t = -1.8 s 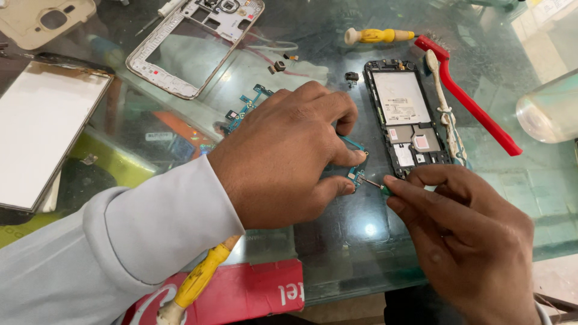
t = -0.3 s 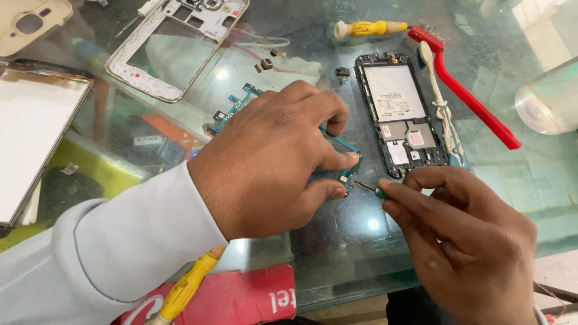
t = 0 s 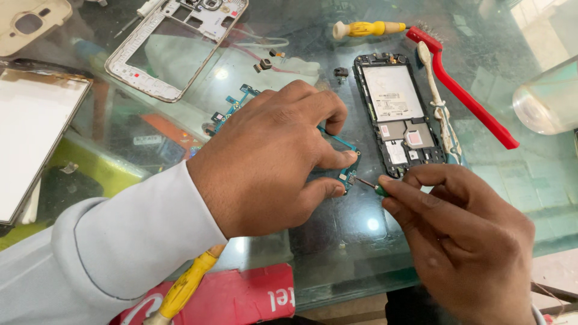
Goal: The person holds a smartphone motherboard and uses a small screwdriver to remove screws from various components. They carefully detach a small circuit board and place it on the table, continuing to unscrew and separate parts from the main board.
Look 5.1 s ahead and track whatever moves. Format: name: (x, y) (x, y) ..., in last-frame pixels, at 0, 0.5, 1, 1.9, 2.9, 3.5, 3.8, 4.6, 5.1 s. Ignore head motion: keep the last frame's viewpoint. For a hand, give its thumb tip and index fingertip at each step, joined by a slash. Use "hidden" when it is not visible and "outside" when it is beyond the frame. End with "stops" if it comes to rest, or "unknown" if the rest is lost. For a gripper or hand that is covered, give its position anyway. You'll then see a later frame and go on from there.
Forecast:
green-collared precision screwdriver: (380, 190) (375, 192) (378, 193) (376, 196) (375, 199) (373, 199) (378, 194) (377, 196) (375, 199)
right hand: (389, 205)/(388, 176) (388, 205)/(384, 177) (389, 206)/(386, 180) (390, 207)/(386, 181) (389, 208)/(385, 182) (387, 207)/(384, 182) (390, 206)/(388, 180) (390, 211)/(387, 186) (384, 215)/(380, 188)

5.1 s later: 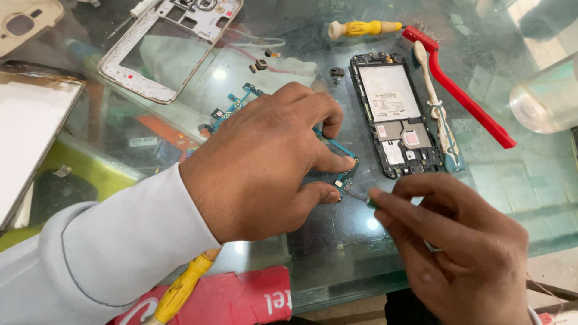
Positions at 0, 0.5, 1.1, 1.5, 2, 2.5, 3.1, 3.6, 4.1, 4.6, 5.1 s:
green-collared precision screwdriver: (371, 202) (370, 203) (374, 200) (373, 199) (376, 196) (379, 199) (369, 192) (373, 194) (377, 198) (376, 199) (400, 187)
right hand: (381, 218)/(376, 190) (384, 216)/(377, 188) (383, 210)/(383, 184) (384, 208)/(383, 181) (385, 208)/(386, 181) (387, 208)/(391, 184) (380, 201)/(381, 173) (381, 206)/(382, 182) (387, 207)/(388, 182) (387, 208)/(389, 183) (402, 196)/(409, 174)

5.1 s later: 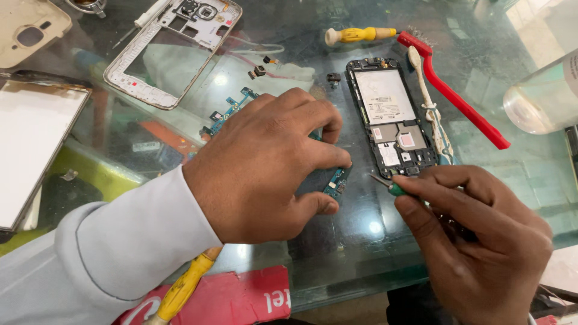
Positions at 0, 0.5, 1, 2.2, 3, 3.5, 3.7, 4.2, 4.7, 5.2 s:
green-collared precision screwdriver: (396, 189) (399, 188) (401, 185) (375, 201) (378, 199) (371, 202) (371, 202) (375, 205) (371, 202) (369, 201)
left hand: (331, 213)/(341, 169) (365, 176)/(344, 157) (318, 142)/(301, 148) (326, 210)/(351, 175) (331, 210)/(354, 175) (331, 209)/(355, 175) (330, 211)/(353, 176) (331, 208)/(354, 172) (333, 206)/(353, 170) (338, 205)/(358, 169)
right hand: (399, 198)/(405, 176) (401, 194)/(410, 172) (405, 193)/(412, 171) (388, 210)/(390, 181) (389, 213)/(389, 185) (385, 216)/(386, 188) (383, 218)/(382, 190) (385, 219)/(383, 191) (378, 216)/(379, 189) (379, 217)/(380, 192)

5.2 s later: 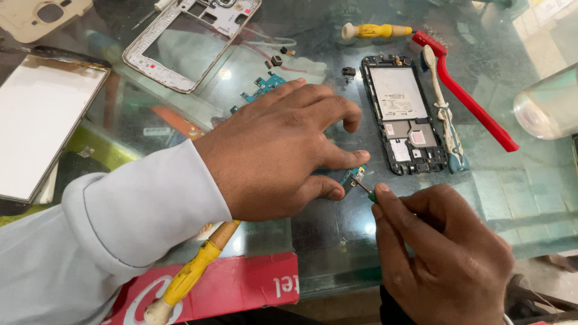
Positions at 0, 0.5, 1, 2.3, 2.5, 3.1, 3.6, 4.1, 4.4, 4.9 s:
green-collared precision screwdriver: (374, 197) (377, 200) (386, 201) (368, 199) (370, 194) (369, 197) (378, 198) (372, 194) stops
left hand: (344, 199)/(365, 165) (341, 199)/(361, 166) (342, 198)/(363, 164) (334, 199)/(358, 162) (330, 199)/(357, 164) (326, 198)/(352, 166) (327, 198)/(354, 166) (327, 199)/(353, 167) stops
right hand: (383, 213)/(385, 189) (383, 213)/(385, 187) (391, 211)/(397, 186) (374, 212)/(375, 186) (375, 208)/(375, 182) (374, 213)/(375, 189) (382, 204)/(386, 179) (378, 207)/(381, 182) (377, 205)/(379, 181) (377, 203)/(378, 178)

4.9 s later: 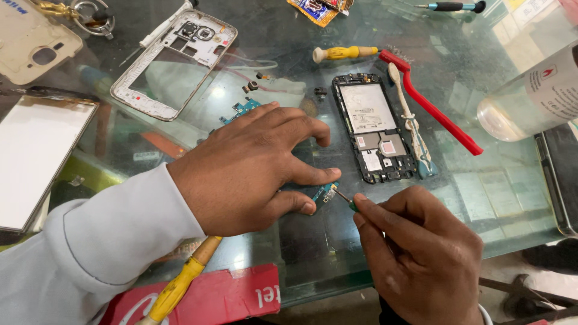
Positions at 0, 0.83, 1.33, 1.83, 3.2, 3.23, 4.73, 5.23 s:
green-collared precision screwdriver: (355, 207) (354, 176) (339, 156) (333, 147) (311, 121) (311, 120) (331, 164) (339, 206)
blue smartphone motherboard: (325, 193) (325, 180) stops
blue, orange and brown foil sachets: (319, 8) (319, 8) outside hidden hidden hidden hidden hidden
left hand: (309, 216)/(333, 183) (334, 173)/(341, 160) (324, 144)/(322, 136) (314, 126)/(315, 122) (291, 103)/(299, 99) (290, 103)/(298, 101) (304, 151)/(307, 143) (318, 190)/(312, 186)
right hand: (361, 215)/(360, 191) (361, 184)/(377, 168) (284, 24)/outside unknown

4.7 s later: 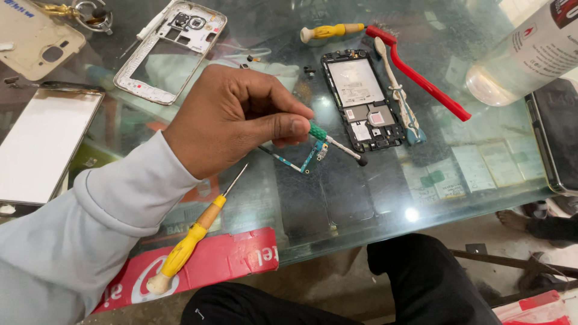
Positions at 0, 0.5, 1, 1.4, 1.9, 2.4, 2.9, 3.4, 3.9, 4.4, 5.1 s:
green-collared precision screwdriver: (325, 137) (333, 172) (380, 170) (371, 183) (360, 178) (363, 179) (365, 175) (366, 175) (362, 176) (365, 177) (363, 183)
left hand: (299, 126)/(302, 119) (313, 159)/(308, 156) (322, 176)/(330, 144) (319, 184)/(327, 157) (317, 184)/(327, 154) (314, 178)/(326, 153) (314, 179)/(326, 155) (312, 182)/(325, 155) (313, 183)/(324, 150) stops
right hand: (470, 284)/(537, 270) (321, 223)/(359, 144) (375, 174)/(382, 155) (368, 189)/(373, 172) (359, 185)/(363, 167) (360, 186)/(364, 169) (357, 179)/(363, 163) (361, 177)/(364, 162) (357, 181)/(360, 163) (360, 184)/(364, 166) (358, 188)/(362, 171)

